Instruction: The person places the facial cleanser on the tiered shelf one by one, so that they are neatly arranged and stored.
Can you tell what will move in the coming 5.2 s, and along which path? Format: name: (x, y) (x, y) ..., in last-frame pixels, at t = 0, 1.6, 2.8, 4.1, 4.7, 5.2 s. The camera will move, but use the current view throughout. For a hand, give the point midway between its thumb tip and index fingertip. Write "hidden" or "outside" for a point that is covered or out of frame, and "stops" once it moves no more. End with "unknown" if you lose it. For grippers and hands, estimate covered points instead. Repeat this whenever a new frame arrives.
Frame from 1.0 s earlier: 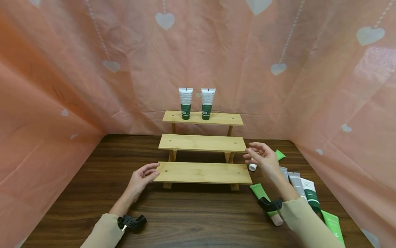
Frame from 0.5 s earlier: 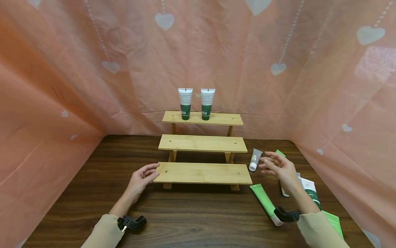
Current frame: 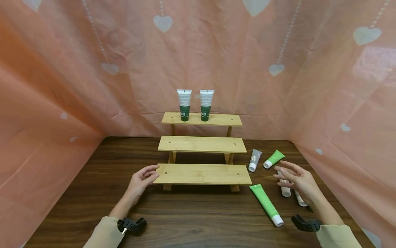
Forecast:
white and dark green tube: (311, 194) (311, 194) (308, 193) (302, 183) (290, 172) (280, 164)
right hand: (283, 165) (317, 189) (311, 188) (309, 179) (296, 169) (286, 162)

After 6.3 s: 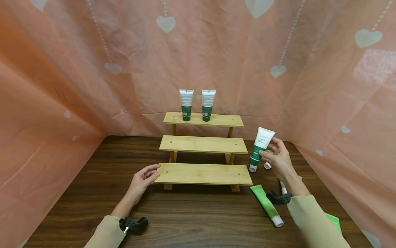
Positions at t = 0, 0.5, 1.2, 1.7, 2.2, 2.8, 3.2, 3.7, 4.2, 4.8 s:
white and dark green tube: (260, 146) (253, 134) (244, 119) (237, 110) (231, 107) (228, 105) stops
right hand: (267, 144) (260, 132) (250, 118) (244, 108) (239, 105) (236, 101) (235, 102) (236, 109) (239, 117) (240, 127)

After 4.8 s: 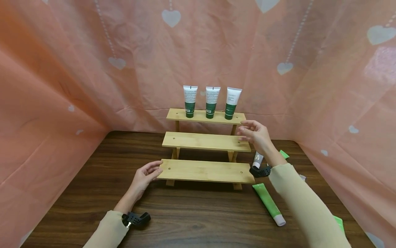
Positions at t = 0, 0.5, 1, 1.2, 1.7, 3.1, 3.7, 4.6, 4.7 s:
light green tube with white cap: (269, 203) (269, 203) (269, 203) (269, 203) (269, 203) (269, 203) (267, 203) (271, 197) (272, 195)
right hand: (244, 125) (247, 135) (253, 149) (256, 154) (262, 169) (275, 198) (270, 200) (275, 194) (276, 191)

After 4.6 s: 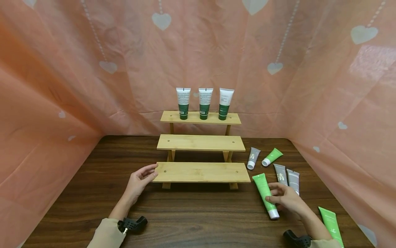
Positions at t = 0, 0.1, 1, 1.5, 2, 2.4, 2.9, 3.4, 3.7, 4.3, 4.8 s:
light green tube with white cap: (265, 195) (267, 193) (271, 170) (265, 163) (253, 154) (239, 149) (224, 146) (211, 142) (204, 138) (192, 130) (189, 127)
right hand: (270, 191) (271, 189) (277, 169) (271, 162) (259, 154) (245, 149) (230, 145) (216, 140) (209, 137) (198, 129) (195, 125)

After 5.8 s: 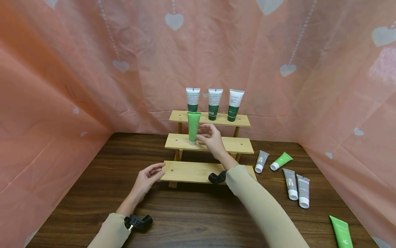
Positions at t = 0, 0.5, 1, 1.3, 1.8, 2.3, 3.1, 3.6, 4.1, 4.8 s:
right hand: (202, 130) (211, 135) (221, 139) (227, 142) (238, 151) (252, 162) (288, 181) (314, 187) (330, 201) (343, 221)

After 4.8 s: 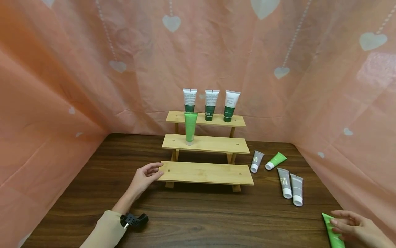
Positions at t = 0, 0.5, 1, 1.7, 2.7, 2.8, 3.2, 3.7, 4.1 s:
light green tube with white cap: (334, 233) (334, 233) (329, 230) (324, 228) (307, 204) (304, 201) (291, 192) (280, 183) (273, 175)

